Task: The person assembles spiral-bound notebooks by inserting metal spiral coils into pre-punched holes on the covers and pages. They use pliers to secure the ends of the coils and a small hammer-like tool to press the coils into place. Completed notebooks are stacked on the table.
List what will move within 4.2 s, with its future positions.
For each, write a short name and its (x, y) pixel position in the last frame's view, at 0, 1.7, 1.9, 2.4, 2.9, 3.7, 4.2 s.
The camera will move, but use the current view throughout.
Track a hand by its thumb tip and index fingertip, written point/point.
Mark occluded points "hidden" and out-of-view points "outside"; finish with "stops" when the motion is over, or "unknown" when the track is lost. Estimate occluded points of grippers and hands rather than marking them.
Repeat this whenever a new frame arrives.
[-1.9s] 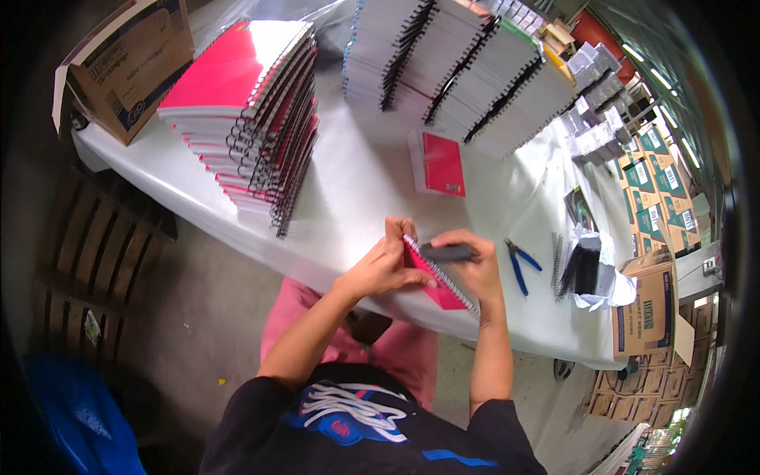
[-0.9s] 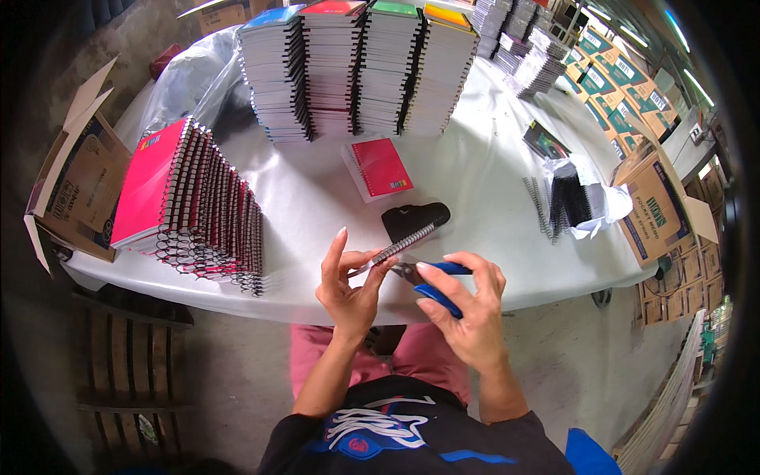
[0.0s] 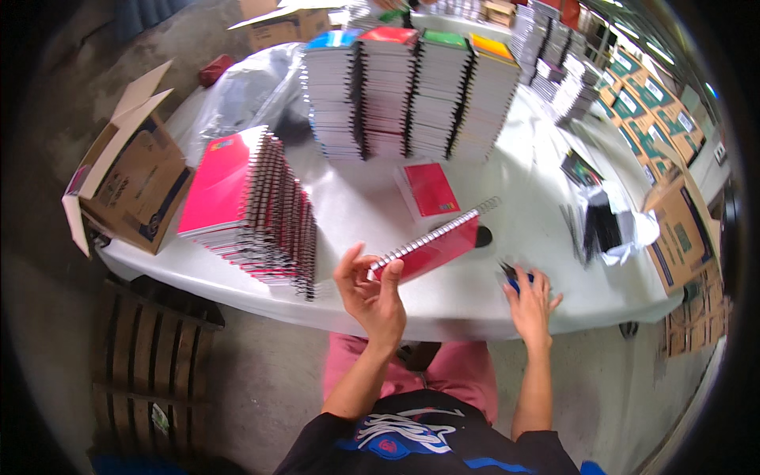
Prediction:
blue-handled pliers: (514, 278) (531, 282) stops
small red notebook: (430, 249) (388, 37) stops
small red notebook: (430, 189) (435, 189) (451, 190) (459, 194) (459, 188) (419, 268) (415, 266)
black spiral coil: hidden hidden hidden hidden hidden (560, 219) (546, 212)
left hand: (400, 264)/(358, 244) (428, 207)/(410, 187) (413, 200)/(402, 176) (411, 189)/(410, 163) (416, 156)/(410, 144) (408, 277)/(443, 257) (447, 283)/(428, 254)
right hand: (507, 286)/(523, 266) (432, 191)/(442, 188) (448, 196)/(457, 187) (452, 201)/(466, 186) (452, 193)/(462, 174) (561, 225)/(565, 213) (546, 221)/(540, 200)

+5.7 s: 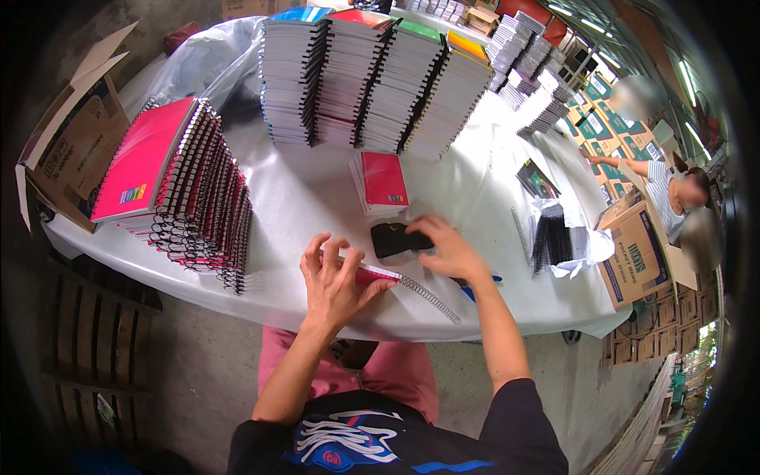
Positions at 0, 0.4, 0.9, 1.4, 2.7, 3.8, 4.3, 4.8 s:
black flat coil tool: (401, 239) (416, 273) (431, 267) (411, 279) (413, 233) stops
blue-handled pliers: (473, 285) (473, 285) (473, 285) (473, 285) (474, 295) (386, 287) (354, 284) (348, 303)
small red notebook: (360, 275) (356, 276) (361, 279) (358, 275) (364, 262) (363, 252) (350, 257) (343, 246)
black spiral coil: (425, 294) (421, 299) (421, 295) (397, 287) (376, 252) (368, 247) (350, 248) (342, 241)
left hand: (391, 286)/(358, 259) (383, 286)/(349, 263) (383, 291)/(352, 265) (379, 282)/(338, 245) (346, 248)/(338, 244) (352, 262)/(343, 244) (329, 262)/(320, 257) (334, 266)/(322, 258)
right hand: (424, 242)/(414, 222) (418, 267)/(405, 269) (411, 282)/(403, 271) (397, 268)/(382, 253) (466, 305)/(481, 280) (379, 306)/(382, 270) (357, 301)/(356, 267) (351, 313)/(350, 284)

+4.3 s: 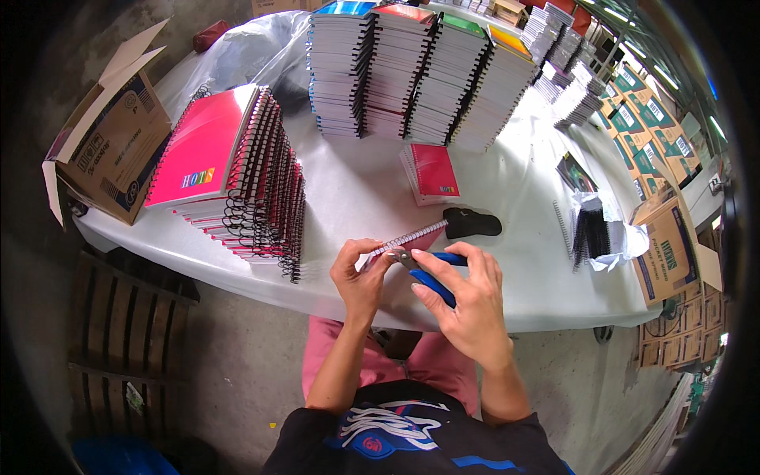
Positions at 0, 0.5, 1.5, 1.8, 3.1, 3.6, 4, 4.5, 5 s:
blue-handled pliers: (426, 270) (419, 288) (533, 277) stops
small red notebook: (406, 246) (401, 234) (406, 193) (371, 19) (404, 13) stops
small red notebook: (433, 171) (433, 171) (433, 171) (433, 171) (426, 173) (451, 172) (467, 173) (464, 175) (473, 160)
black spiral coil: (408, 236) (404, 230) (374, 176) outside hidden hidden hidden hidden hidden
left hand: (388, 250)/(379, 245) (394, 254)/(385, 246) (347, 273)/(261, 243) (118, 221)/(107, 175) (340, 421)/(307, 396) (429, 168)/(416, 142) (422, 178)/(415, 146) (421, 173)/(408, 146) (430, 128)/(421, 108)
right hand: (421, 288)/(421, 255) (415, 300)/(413, 271) (467, 158)/(476, 99) outside (428, 176)/(442, 172) (448, 177)/(463, 170) (464, 177)/(475, 174) (461, 178)/(472, 177) (469, 168)/(473, 160)

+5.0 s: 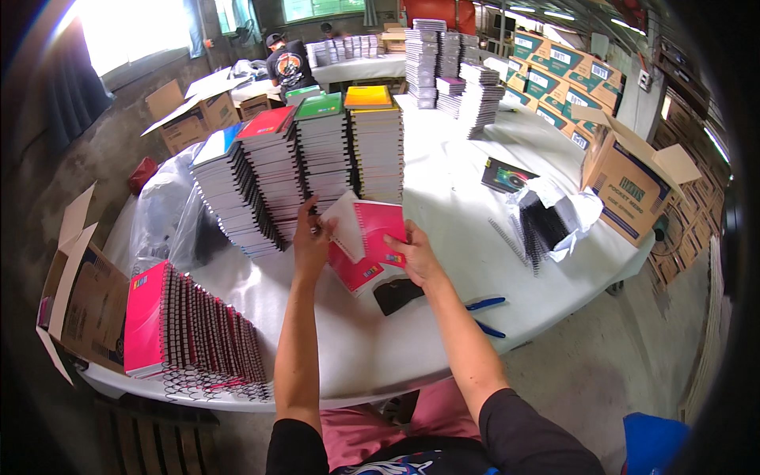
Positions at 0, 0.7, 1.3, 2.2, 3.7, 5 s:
small red notebook: (379, 232) (346, 311) (365, 339) (373, 335) (370, 344) (368, 342)
black spiral coil: hidden hidden hidden hidden (457, 351) (433, 329)
left hand: (330, 220)/(316, 203) (341, 318)/(322, 282) (371, 340)/(364, 326) (366, 335)/(346, 315) (404, 340)/(374, 337) (411, 342)/(375, 338)
right hand: (379, 239)/(383, 228) (485, 234)/(497, 211) (413, 325)/(394, 293) (408, 332)/(390, 313) (421, 330)/(407, 302) (420, 338)/(412, 321)

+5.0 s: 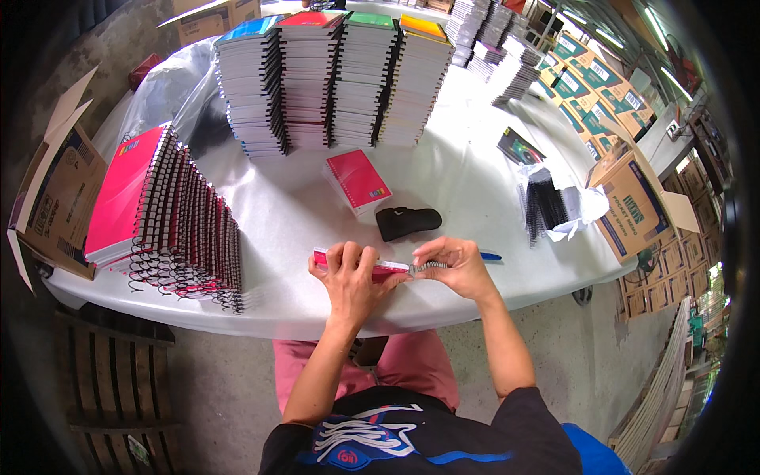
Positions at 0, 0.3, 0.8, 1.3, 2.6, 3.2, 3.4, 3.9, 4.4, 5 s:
black flat coil tool: (407, 222) (407, 222) (405, 219) (439, 280) (427, 232) (427, 231) (430, 225) (424, 285) (396, 261) (378, 277)
small red notebook: (360, 267) (361, 269) (372, 274) (370, 277) (375, 272) (376, 273) (375, 275) (362, 275) (378, 280) (362, 273)
black spiral coil: (435, 266) (428, 274) (436, 267) (440, 294) (449, 261) (448, 289) (444, 282) (442, 305) (420, 287) (420, 288)
left hand: (406, 276)/(372, 263) (396, 276)/(373, 259) (398, 278)/(368, 266) (397, 280)/(367, 269) (394, 270)/(375, 261) (397, 279)/(364, 261) (398, 279)/(363, 263) (392, 289)/(361, 273) (395, 289)/(356, 256) (392, 287)/(335, 250)
right hand: (419, 273)/(416, 252) (421, 270)/(414, 257) (431, 232)/(420, 217) (418, 270)/(410, 260) (400, 272)/(405, 263) (446, 242)/(439, 224) (444, 241)/(436, 224) (420, 274)/(404, 271) (413, 271)/(397, 263) (390, 265)/(373, 259)

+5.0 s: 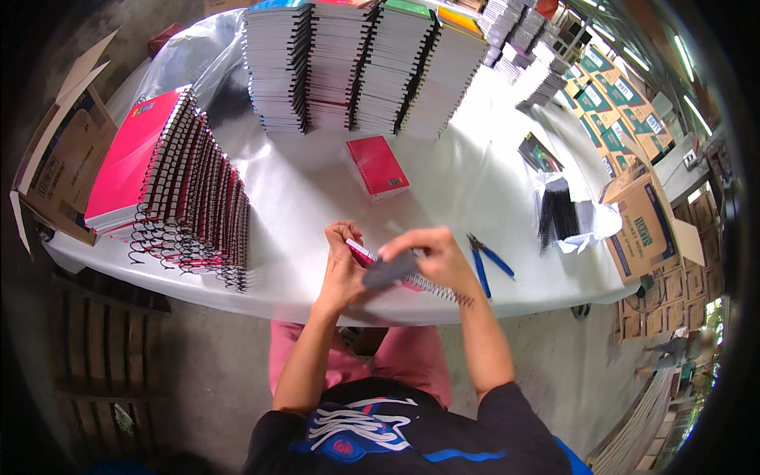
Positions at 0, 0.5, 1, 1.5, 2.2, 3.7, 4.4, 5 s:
black flat coil tool: (389, 270) (384, 249) (450, 204) stops
blue-handled pliers: (486, 260) (486, 260) (487, 268) (409, 287) (488, 267) stops
small red notebook: (374, 264) (385, 268) (406, 264) (375, 253) (383, 250) (345, 3) stops
small red notebook: (378, 165) (378, 165) (378, 165) (378, 165) (378, 165) (382, 168) (388, 168) (394, 209)
black spiral coil: (431, 286) (410, 277) (417, 249) (401, 236) (394, 228) hidden hidden hidden
left hand: (402, 281)/(349, 237) (407, 280)/(355, 239) (391, 262)/(354, 228) (374, 262)/(310, 223) (343, 253)/(318, 228) (316, 258)/(286, 220) (382, 201)/(358, 177) (364, 206)/(373, 198)
right hand: (404, 259)/(387, 251) (403, 256)/(387, 248) (482, 280)/(500, 259) (395, 310)/(402, 270) (471, 276)/(496, 252) (373, 181)/(395, 166) (393, 183)/(407, 174) (470, 189)/(489, 172)

